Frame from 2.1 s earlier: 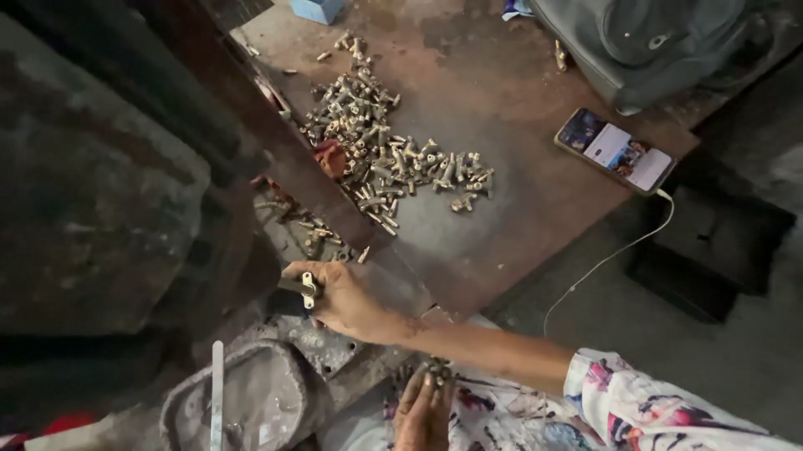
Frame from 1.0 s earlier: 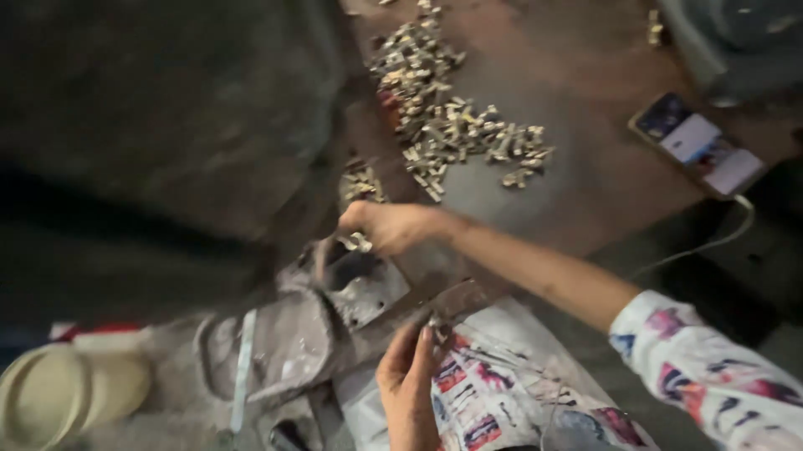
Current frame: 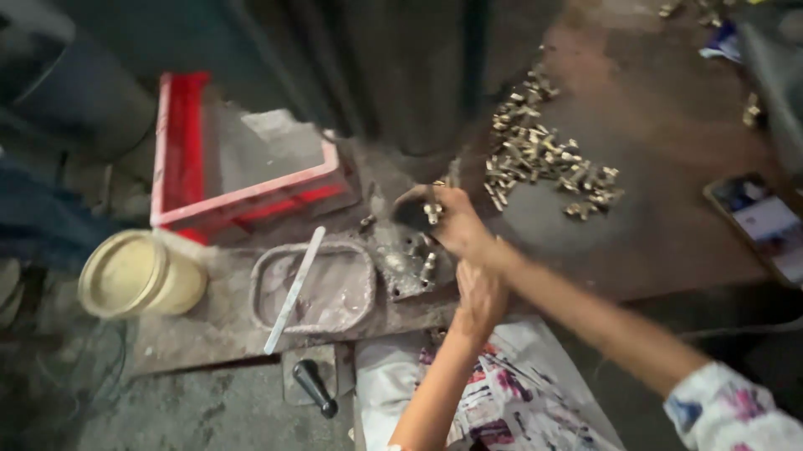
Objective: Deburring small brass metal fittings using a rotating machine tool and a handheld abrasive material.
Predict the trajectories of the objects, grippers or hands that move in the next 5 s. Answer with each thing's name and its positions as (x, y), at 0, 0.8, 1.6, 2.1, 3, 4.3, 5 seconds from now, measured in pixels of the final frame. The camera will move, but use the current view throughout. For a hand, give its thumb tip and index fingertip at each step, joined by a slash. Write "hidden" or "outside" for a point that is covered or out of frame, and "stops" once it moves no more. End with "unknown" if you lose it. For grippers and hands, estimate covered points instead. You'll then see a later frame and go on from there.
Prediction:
black abrasive pad: (412, 214) (418, 206) (414, 210) (409, 214) (410, 211) (432, 269) (427, 226)
brass valve fitting: (433, 210) (412, 216) (419, 213) (421, 215) (421, 214) (217, 133) hidden
brass valve fitting: (428, 267) (428, 267) (428, 267) (428, 267) (428, 267) (432, 281) (447, 229)
left hand: (506, 253)/(495, 239) (346, 313)/(347, 309) (399, 304)/(395, 290) (391, 289)/(383, 276) (396, 309)/(382, 288) (402, 310)/(398, 292) (412, 297)/(395, 273)
right hand: (422, 197)/(407, 198) (411, 209)/(414, 190) (408, 213)/(407, 201) (410, 216)/(405, 201) (406, 216)/(402, 201) (475, 279)/(434, 266) (429, 237)/(432, 220)

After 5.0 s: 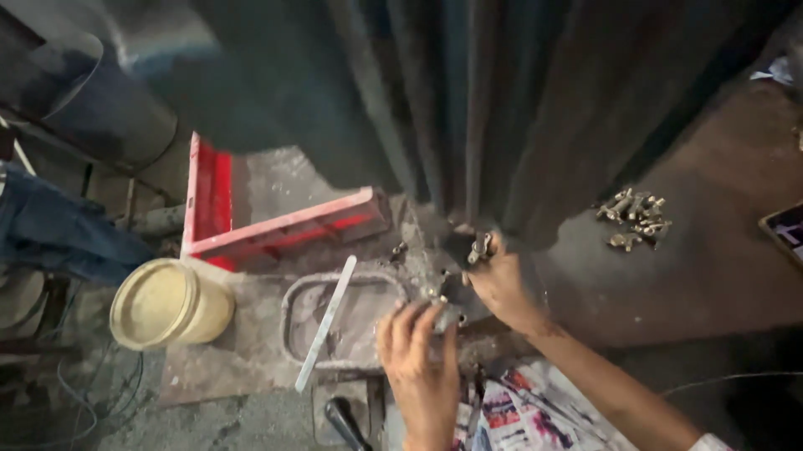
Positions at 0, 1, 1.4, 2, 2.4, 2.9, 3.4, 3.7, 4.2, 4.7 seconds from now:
black abrasive pad: (458, 247) (437, 249) (453, 271) (458, 269) (459, 229) (455, 247) (451, 253) (449, 256) (444, 257) (447, 252)
brass valve fitting: (478, 249) (458, 243) (464, 247) (471, 252) (477, 235) (476, 253) (471, 261) (470, 259) stops
brass valve fitting: hidden (563, 247) (491, 322) (474, 284) (444, 311) stops
left hand: (452, 330)/(436, 305) (552, 269)/(546, 243) (495, 340)/(486, 314) (476, 309)/(474, 285) (530, 362)/(540, 338) (376, 355)/(378, 350) (405, 366)/(401, 350) (443, 356)/(437, 346) (424, 320)/(410, 294) (416, 340)/(410, 318)
right hand: (461, 259)/(463, 240) (440, 250)/(436, 240) (459, 282)/(442, 279) (460, 284)/(444, 278) (468, 225)/(467, 221) (450, 251)/(453, 230) (451, 263)/(450, 236) (444, 261)/(439, 245) (442, 267)/(430, 255) (448, 261)/(437, 237)

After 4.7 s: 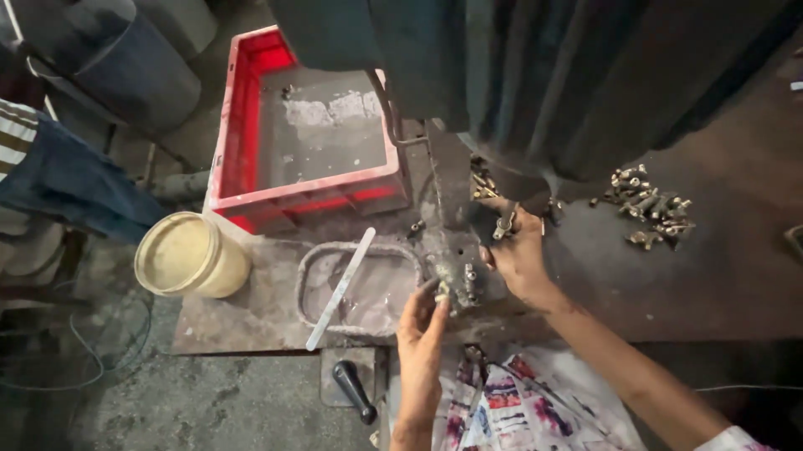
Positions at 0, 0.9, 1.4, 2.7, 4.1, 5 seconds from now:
black abrasive pad: (484, 223) (491, 255) hidden hidden (459, 222) (500, 226)
brass valve fitting: (503, 227) (510, 251) (359, 206) hidden hidden hidden
brass valve fitting: (469, 279) (469, 279) (469, 279) hidden (481, 222) (520, 236)
left hand: (445, 303)/(440, 282) (453, 270)/(454, 243) (395, 288)/(394, 272) (580, 226)/(579, 213) (518, 251)/(518, 241) (412, 323)/(417, 311)
right hand: (484, 232)/(476, 208) (503, 258)/(485, 238) (521, 306)/(470, 282) (488, 245)/(488, 243) (479, 228)/(481, 202) (494, 231)/(496, 214)

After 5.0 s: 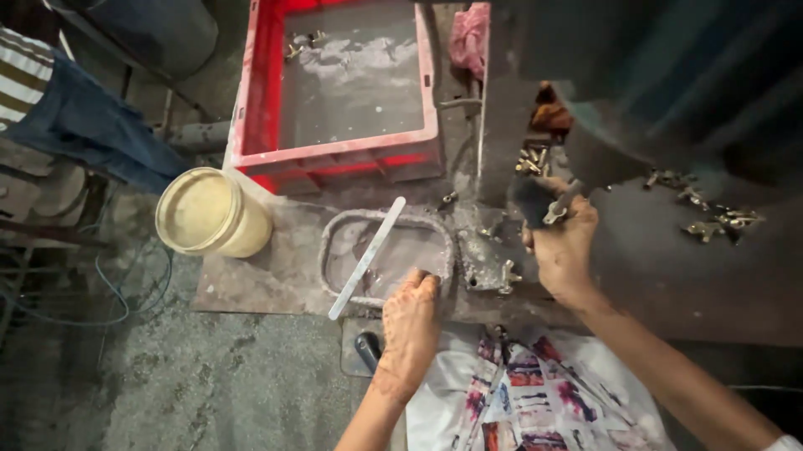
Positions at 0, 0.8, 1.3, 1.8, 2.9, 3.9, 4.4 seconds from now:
black abrasive pad: (532, 199) (529, 202) (530, 196) (520, 200) (516, 269) (506, 227) (498, 215)
brass valve fitting: (555, 212) (552, 210) (550, 206) (546, 210) (535, 263) hidden hidden
brass valve fitting: (508, 276) (508, 276) (508, 276) (508, 276) hidden (536, 224) (543, 220)
left hand: (426, 295)/(432, 283) (503, 312)/(497, 304) (491, 264)/(483, 230) (494, 283)/(483, 262) (543, 285)/(537, 260) (530, 272)/(488, 222) (562, 317)/(559, 283)
right hand: (525, 204)/(530, 186) (522, 208)/(523, 190) (524, 209)/(525, 181) (522, 213)/(519, 187) (545, 286)/(525, 243) (522, 235)/(503, 213) (514, 237)/(513, 229)

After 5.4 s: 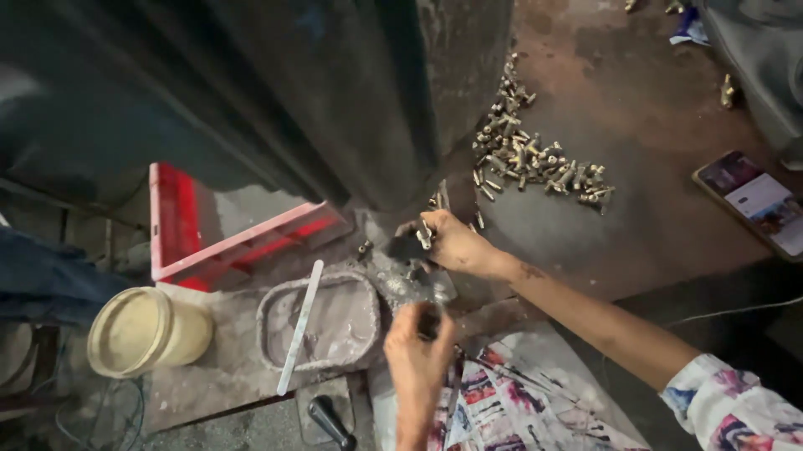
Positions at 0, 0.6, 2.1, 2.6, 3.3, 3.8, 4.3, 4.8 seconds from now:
black abrasive pad: (405, 247) (403, 237) (412, 239) (408, 242) (406, 238) (404, 241) (429, 267) (486, 313)
brass valve fitting: (424, 234) (419, 234) (419, 242) (416, 244) (418, 241) (417, 240) (439, 264) (294, 245)
brass valve fitting: (429, 324) (428, 304) stops
left hand: (450, 319)/(438, 311) (473, 230)/(467, 236) (415, 356)/(410, 347) (417, 339)/(406, 334) (395, 330)/(388, 316) (384, 312)/(360, 290) (401, 294)/(394, 270) (337, 313)/(319, 286)
right hand: (415, 250)/(409, 247) (408, 249)/(404, 220) (406, 240)/(405, 229) (406, 247)/(401, 232) (411, 246)/(402, 233) (410, 249)/(398, 233) (436, 269)/(422, 252) (494, 315)/(443, 277)

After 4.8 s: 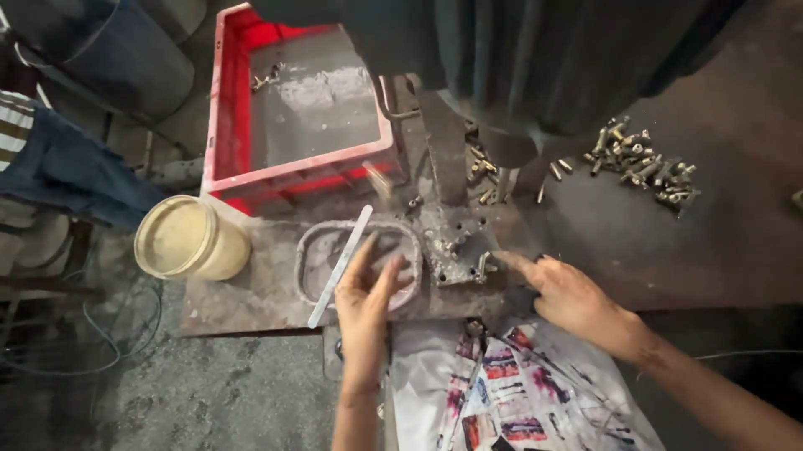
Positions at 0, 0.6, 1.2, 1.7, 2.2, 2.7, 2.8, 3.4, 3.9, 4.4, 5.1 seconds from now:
black abrasive pad: (537, 296) (478, 220) (471, 209) (471, 210) (471, 212) (473, 219) (475, 220) (474, 216) (468, 211) (484, 206) (488, 206)
brass valve fitting: (484, 266) (502, 216) (491, 212) (486, 236) (497, 210) (502, 211) (503, 212) (503, 214) (496, 212) (511, 210) (509, 216)
brass valve fitting: hidden hidden hidden hidden (610, 211) (545, 311) (529, 302) (499, 282) (478, 268) stops
left hand: (400, 261)/(382, 231) (488, 258)/(452, 220) (500, 319)/(495, 288) (641, 205)/(656, 178) (614, 233)/(607, 212) (554, 320)/(558, 307) (545, 314)/(536, 301) (498, 277)/(496, 253) (545, 218)/(543, 209) (521, 322)/(526, 313) (395, 301)/(398, 292)
right hand: (545, 299)/(499, 251) (488, 237)/(480, 210) (478, 230)/(483, 231) (480, 256)/(485, 256) (488, 227)/(492, 209) (476, 226)/(469, 223) (476, 228)/(471, 223) (486, 223)/(474, 210) (488, 224)/(475, 202) (489, 215)/(488, 196) (482, 211)/(488, 193)

